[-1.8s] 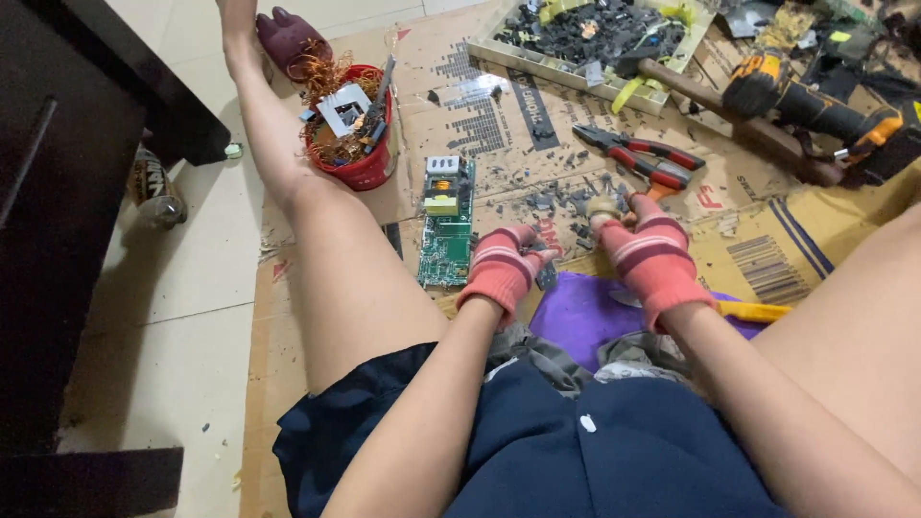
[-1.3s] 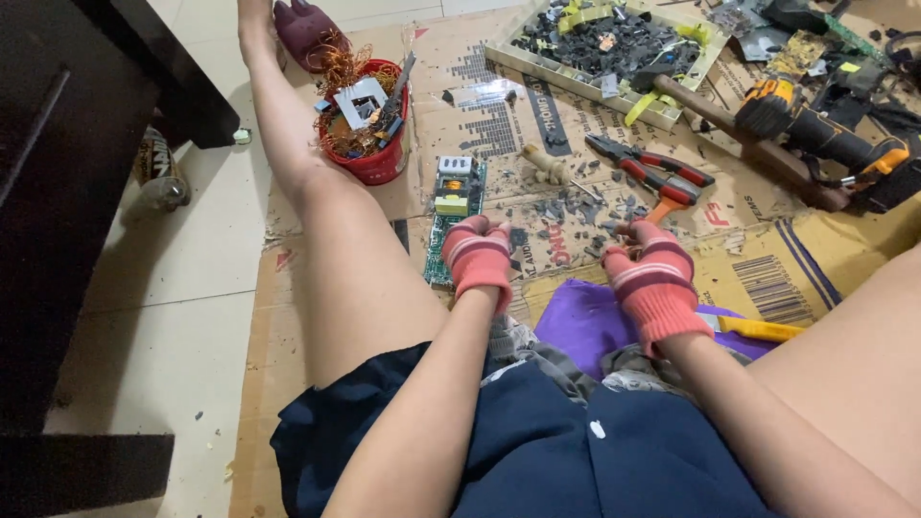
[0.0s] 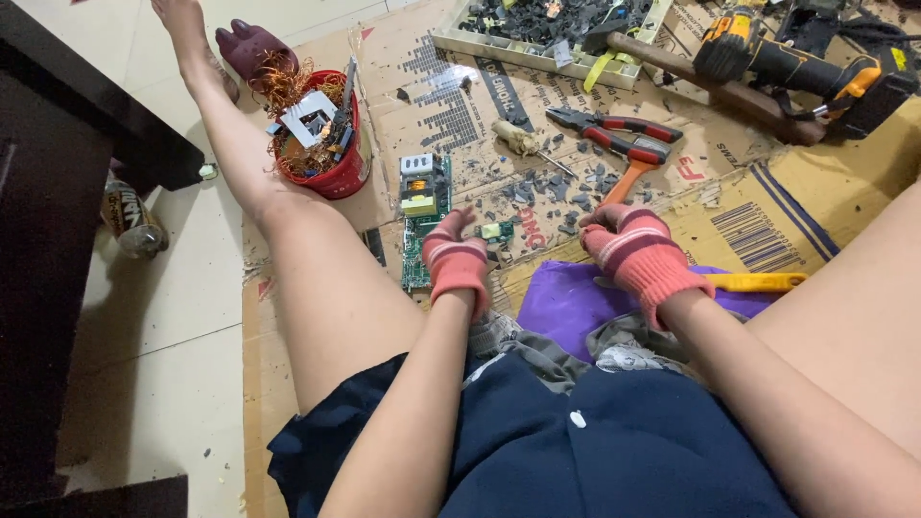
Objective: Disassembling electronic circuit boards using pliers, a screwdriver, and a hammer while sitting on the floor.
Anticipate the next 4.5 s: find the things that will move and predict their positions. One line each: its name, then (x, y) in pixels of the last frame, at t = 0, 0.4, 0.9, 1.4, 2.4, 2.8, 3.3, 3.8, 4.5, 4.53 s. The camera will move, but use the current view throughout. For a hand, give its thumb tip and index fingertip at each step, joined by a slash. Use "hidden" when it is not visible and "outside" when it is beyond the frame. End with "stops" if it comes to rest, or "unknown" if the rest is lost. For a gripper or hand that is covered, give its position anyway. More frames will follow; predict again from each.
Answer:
wooden-handled hammer: (702, 81) (702, 81) (702, 81) (702, 81) (702, 81) (702, 81) (692, 82) (685, 85) (633, 122) (631, 128)
small green circuit board: (495, 232) (512, 239) (517, 245) (508, 229) (510, 217) (490, 223) (486, 235) (502, 217) (472, 160) (472, 157)
left hand: (480, 229)/(471, 207) (512, 240)/(503, 228) (517, 254)/(513, 235) (516, 252)/(507, 234) (527, 238)/(509, 223) (509, 232)/(488, 220) (491, 251)/(483, 239) (510, 227)/(492, 220) (486, 172)/(470, 171) (487, 171)/(471, 170)
right hand: (586, 235)/(581, 230) (584, 237)/(582, 230) (580, 242)/(575, 235) (579, 240)/(574, 233) (594, 231)/(593, 232) (636, 213)/(645, 221) (739, 132)/(749, 118) (677, 150)/(694, 144) (615, 159)/(617, 153) (614, 166)/(614, 160)

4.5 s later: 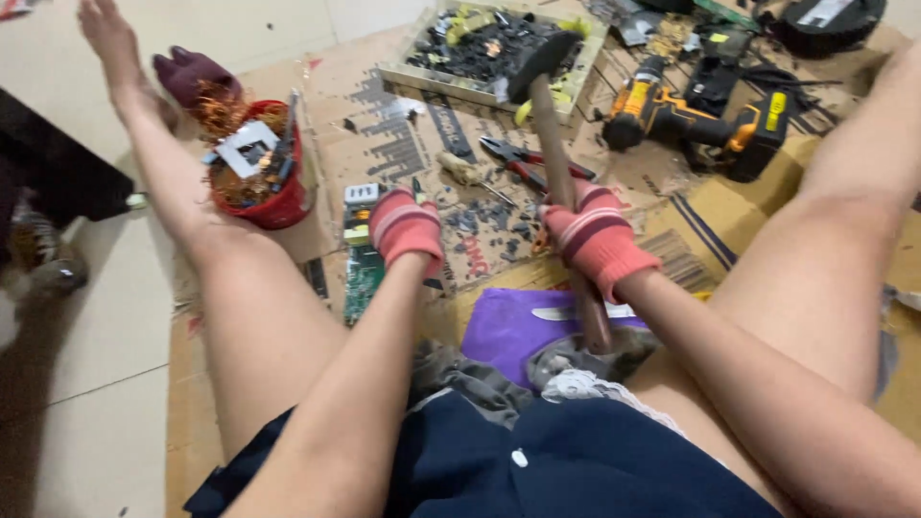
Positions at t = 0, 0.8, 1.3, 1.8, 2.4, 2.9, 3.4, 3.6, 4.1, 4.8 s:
wooden-handled hammer: (560, 176) (554, 214) (540, 229) (529, 234) (532, 241) (532, 241) (507, 246) (488, 247) (473, 256) (485, 246)
small green circuit board: (419, 193) (449, 196) (435, 200) (375, 201) (389, 204) (402, 208) (395, 220) stops
left hand: (434, 206)/(418, 204) (452, 208)/(433, 195) (405, 180)/(408, 175) (378, 209)/(369, 207) (416, 202)/(404, 201) (405, 217)/(383, 219) (382, 242)/(342, 249) (384, 251)/(345, 256) (398, 248)/(371, 266) (399, 250)/(371, 245)
right hand: (547, 209)/(547, 202) (548, 252)/(549, 223) (540, 263)/(538, 237) (533, 266)/(531, 230) (533, 271)/(533, 234) (533, 271)/(531, 234) (516, 271)/(515, 236) (499, 272)/(494, 237) (481, 278)/(481, 242) (499, 267)/(495, 234)

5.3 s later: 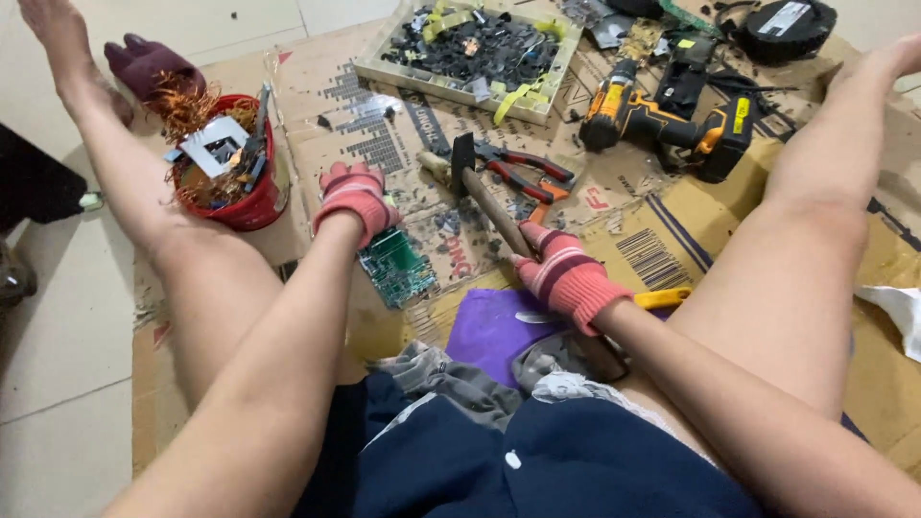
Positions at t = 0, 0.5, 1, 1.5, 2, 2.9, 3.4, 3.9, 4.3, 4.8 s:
wooden-handled hammer: (515, 239) (524, 241) (522, 241) (549, 236) (564, 234) (562, 229) (580, 229) (580, 227) (559, 235) (552, 246)
large green circuit board: (386, 252) (386, 252) (386, 252) (387, 242) (397, 214) (401, 191) (363, 201) (361, 213) stops
small green circuit board: (374, 223) (374, 223) (374, 223) (374, 223) (374, 223) (374, 223) (374, 223) (503, 273) (492, 289) (478, 309)
left hand: (396, 217)/(377, 184) (346, 179)/(333, 165) (380, 276)/(381, 235) (336, 238)/(380, 195) (366, 229)/(369, 200) (380, 225)/(369, 190) (375, 210)/(348, 220) (496, 282)/(481, 271) (496, 294)/(491, 272) (498, 306)/(504, 279)
right hand: (509, 262)/(510, 234) (510, 258)/(520, 229) (507, 260)/(513, 234) (540, 250)/(548, 227) (552, 242)/(560, 219) (555, 236)/(562, 215) (573, 228)/(566, 224) (559, 223)/(567, 208) (552, 244)/(546, 236) (522, 260)/(549, 239)

